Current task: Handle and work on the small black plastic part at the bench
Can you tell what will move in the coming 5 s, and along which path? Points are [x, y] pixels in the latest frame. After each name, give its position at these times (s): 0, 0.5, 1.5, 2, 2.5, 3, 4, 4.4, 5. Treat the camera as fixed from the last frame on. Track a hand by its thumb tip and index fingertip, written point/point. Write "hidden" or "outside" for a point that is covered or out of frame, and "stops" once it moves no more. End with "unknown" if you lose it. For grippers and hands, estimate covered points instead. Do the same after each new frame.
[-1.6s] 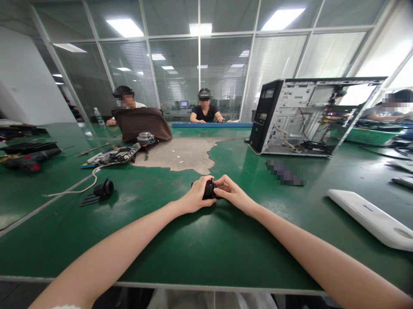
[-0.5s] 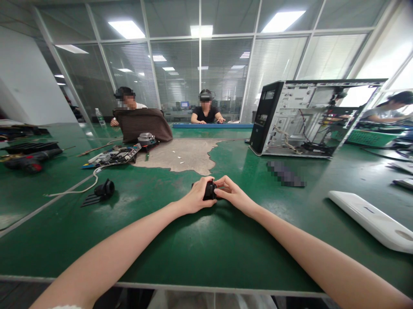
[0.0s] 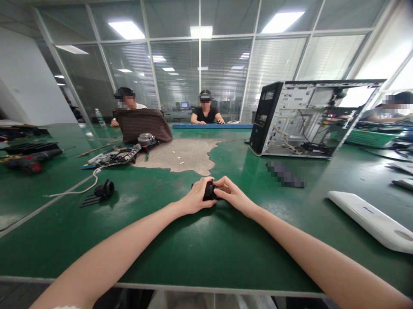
right hand: [215, 191]/[216, 187] [215, 192]/[216, 187] [215, 195]/[215, 186] [214, 193]/[214, 186] [214, 191]/[215, 186] [215, 190]/[215, 185] [211, 194]/[213, 190] stops

